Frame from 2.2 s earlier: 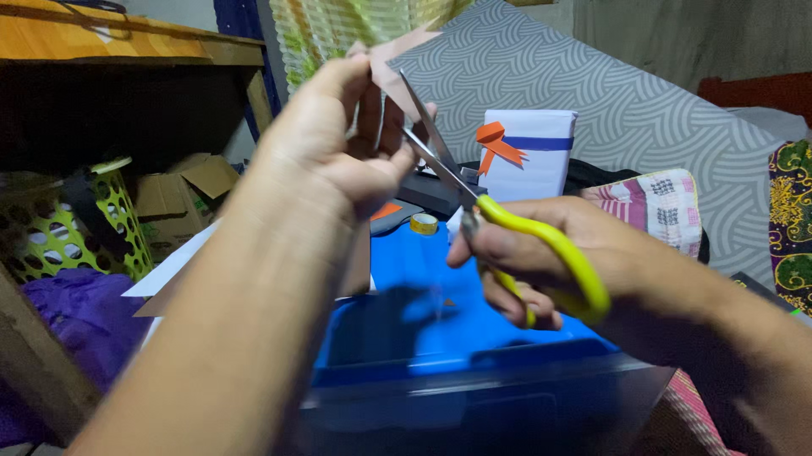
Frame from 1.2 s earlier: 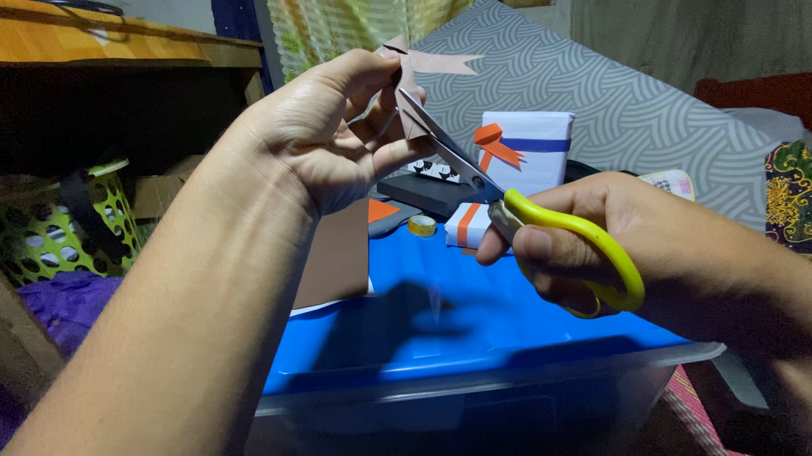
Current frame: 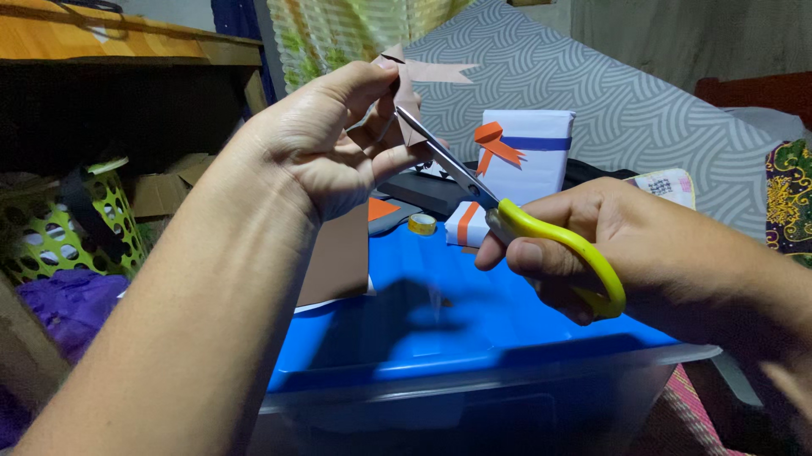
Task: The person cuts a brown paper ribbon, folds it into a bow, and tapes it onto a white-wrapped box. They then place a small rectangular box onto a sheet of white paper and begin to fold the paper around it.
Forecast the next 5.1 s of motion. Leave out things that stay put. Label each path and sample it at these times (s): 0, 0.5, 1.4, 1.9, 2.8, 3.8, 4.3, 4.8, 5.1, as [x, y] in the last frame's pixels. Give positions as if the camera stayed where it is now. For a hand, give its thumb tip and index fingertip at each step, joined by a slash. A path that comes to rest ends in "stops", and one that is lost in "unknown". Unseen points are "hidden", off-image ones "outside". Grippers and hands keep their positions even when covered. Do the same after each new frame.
yellow-handled scissors: [500, 213] [549, 257] [529, 286] [519, 284] stops
brown paper ribbon: [407, 79] [372, 153] [417, 228] [426, 239] [399, 278] stops
small yellowish tape roll: [422, 224] [422, 224] [422, 224] [422, 224] [418, 222] [426, 223] [424, 162] [466, 89] [492, 65]
left hand: [384, 64]/[397, 83] [364, 133]/[370, 146] [411, 219]/[409, 230] [426, 232]/[423, 247] [392, 258]/[378, 256] [369, 219]/[368, 219] [411, 172]/[408, 163] [471, 97]/[462, 80] [498, 70]/[476, 34]
right hand: [514, 251]/[491, 264] [550, 287]/[552, 273] [564, 318]/[555, 302] [440, 220]/[439, 231] [430, 234]/[428, 225] [432, 242]/[422, 228] [458, 155]/[441, 145] [509, 106]/[462, 107] [530, 95]/[479, 66]

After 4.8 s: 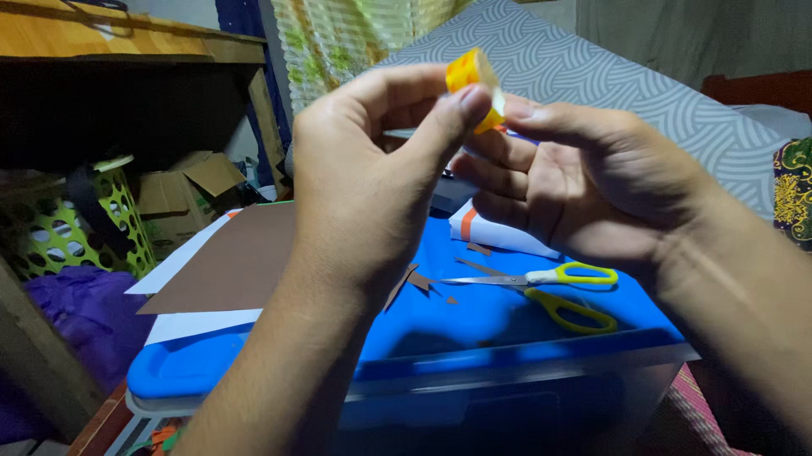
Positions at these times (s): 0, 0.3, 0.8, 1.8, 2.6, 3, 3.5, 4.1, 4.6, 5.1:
small yellowish tape roll: [476, 91] [503, 67] [516, 76] [504, 173] [495, 221] [512, 194] [505, 208] [510, 214] [499, 226] [502, 235]
left hand: [480, 98]/[470, 81] [507, 72]/[485, 35] [519, 118]/[487, 18] [471, 195]/[478, 147] [452, 212]/[450, 219] [474, 192]/[477, 189] [482, 219]/[473, 197] [464, 193]/[463, 191] [453, 182]/[472, 200] [440, 195]/[461, 215]
right hand: [517, 107]/[469, 108] [538, 96]/[486, 67] [553, 95]/[496, 48] [542, 174]/[492, 157] [533, 207]/[487, 197] [548, 189]/[501, 178] [543, 198]/[502, 190] [544, 203]/[493, 197] [530, 220]/[506, 236] [511, 229]/[495, 229]

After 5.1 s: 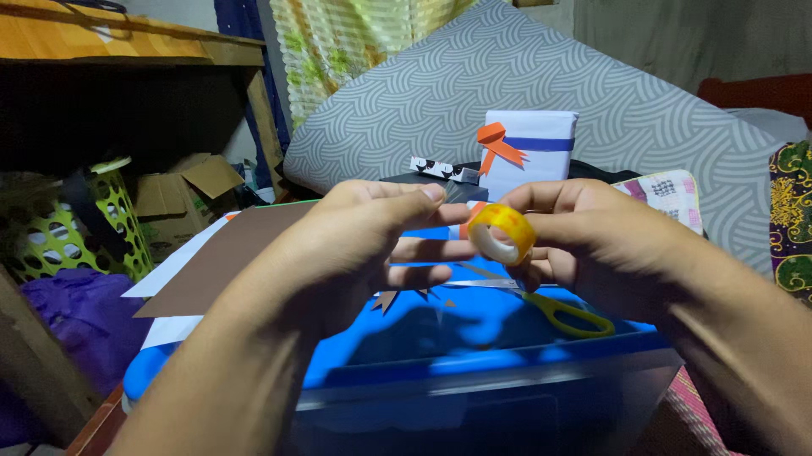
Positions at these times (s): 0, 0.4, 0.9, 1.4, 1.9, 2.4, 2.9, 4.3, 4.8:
yellow-handled scissors: [525, 291] [525, 291] [524, 288] [532, 284] [544, 262] [584, 230] [553, 224] [544, 234] [573, 239]
small yellowish tape roll: [500, 234] [511, 262] [447, 306] [417, 292] [447, 280] [439, 315] [455, 313] [449, 314] [456, 293]
left hand: [437, 194]/[459, 215] [433, 181]/[441, 208] [439, 223]/[446, 238] [424, 193]/[432, 214] [428, 198]/[441, 218] [424, 188]/[449, 213] [444, 193]/[473, 218] [457, 199]/[470, 221] [444, 187]/[464, 207]
right hand: [508, 228]/[493, 229] [509, 256]/[497, 269] [534, 292]/[558, 298] [557, 305]/[551, 266] [588, 287]/[566, 265] [652, 252]/[590, 228] [611, 232]/[572, 224] [597, 245]/[564, 237] [619, 262]/[594, 247]

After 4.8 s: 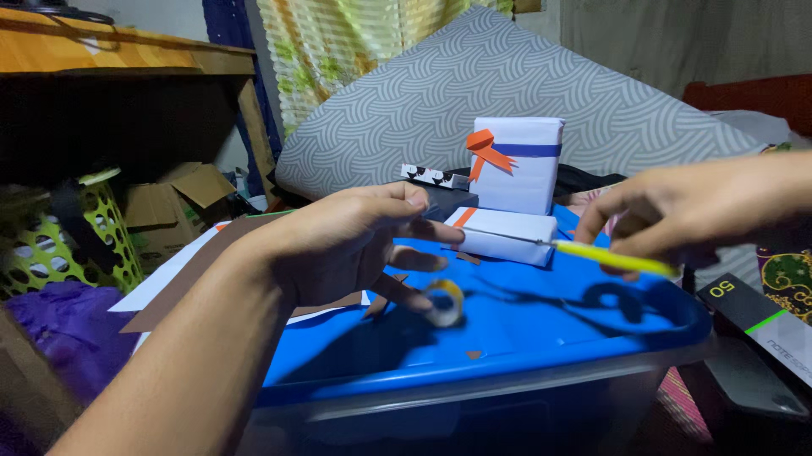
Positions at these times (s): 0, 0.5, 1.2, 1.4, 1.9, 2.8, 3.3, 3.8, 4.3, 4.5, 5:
yellow-handled scissors: [558, 246] [531, 208] [489, 264] [493, 277] [486, 203] [447, 228] [450, 228] [455, 232] [465, 228] stops
small yellowish tape roll: [443, 303] [476, 299] [494, 297] [509, 322] stops
small piece of clear tape: [424, 203] [419, 200] hidden hidden hidden [410, 158] [403, 160] hidden hidden hidden hidden
left hand: [428, 198]/[450, 217] [412, 191]/[435, 212] [338, 194]/[349, 216] [330, 200]/[350, 216] [351, 142]/[359, 165] [393, 154]/[406, 166] [393, 163]/[409, 177] [368, 171]/[358, 182] [382, 161]/[297, 73] [387, 187]/[372, 84] [389, 194]/[403, 110]
right hand: [604, 267]/[580, 253] [519, 257]/[522, 242] [488, 316]/[489, 271] [513, 326]/[511, 280] [479, 231]/[471, 258] [433, 253]/[440, 287] [439, 256]/[436, 273] [434, 280]/[457, 256] [472, 266]/[497, 220] [495, 268]/[497, 214] [487, 264]/[494, 203]

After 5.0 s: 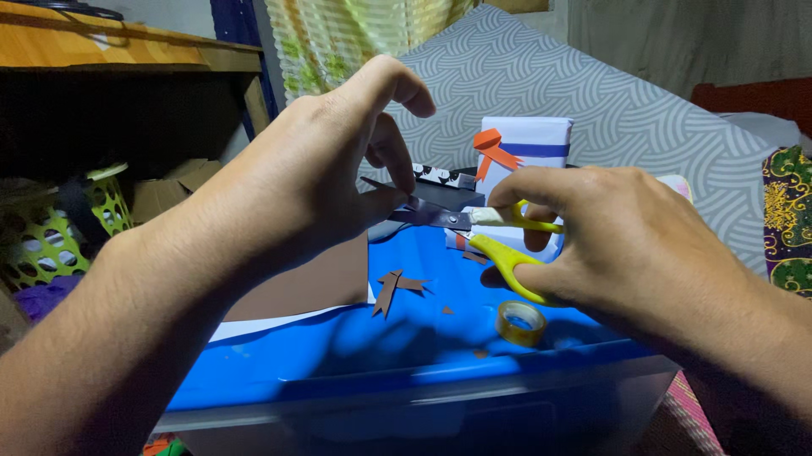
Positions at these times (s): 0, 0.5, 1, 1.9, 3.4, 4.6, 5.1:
yellow-handled scissors: [472, 224] [468, 231] [543, 269] [543, 285] stops
brown paper ribbon: [393, 284] [393, 284] [393, 284] [393, 284] [401, 277] [450, 233] [442, 216]
small piece of clear tape: hidden hidden hidden [408, 205] [385, 221] [419, 171] [415, 164]
left hand: [400, 193]/[416, 109] [397, 191]/[417, 121] [373, 193]/[352, 133] [414, 263]/[397, 210] [399, 272]/[392, 229] [437, 211]/[411, 177] [427, 200]/[408, 168]
right hand: [497, 264]/[504, 204] [500, 270]/[499, 206] [564, 306]/[573, 250] [434, 250]/[431, 252] [449, 240]/[448, 251] [447, 205]/[451, 214] [462, 202]/[446, 199]

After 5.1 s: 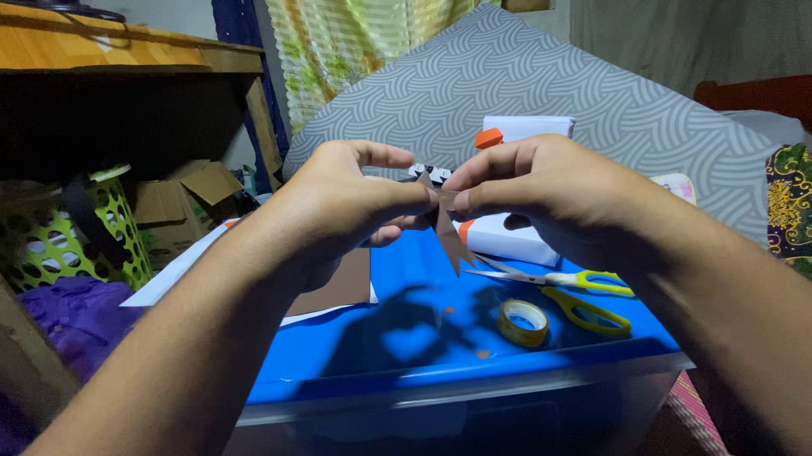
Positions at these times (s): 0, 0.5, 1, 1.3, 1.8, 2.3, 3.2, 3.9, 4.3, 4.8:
brown paper ribbon: [444, 215] [434, 222] [456, 238] [448, 286] [452, 309] stops
small piece of clear tape: [416, 163] [415, 161] [395, 146] [397, 147] [425, 164] [426, 163] [427, 147] [434, 173] [436, 175] [437, 179]
left hand: [428, 200]/[410, 167] [437, 198]/[410, 163] [377, 151]/[391, 161] [396, 157]/[393, 159] [412, 169]/[425, 189] [416, 170]/[423, 172] [420, 159]/[410, 167] [427, 173]/[419, 173] [419, 184]/[410, 126] [428, 192]/[423, 168]
right hand: [464, 201]/[448, 198] [458, 207]/[448, 203] [471, 228]/[464, 228] [464, 273]/[461, 275] [459, 164]/[438, 148] [448, 154]/[439, 144] [461, 128]/[442, 141] [456, 164]/[442, 184] [458, 159]/[453, 185] [450, 165]/[454, 185]

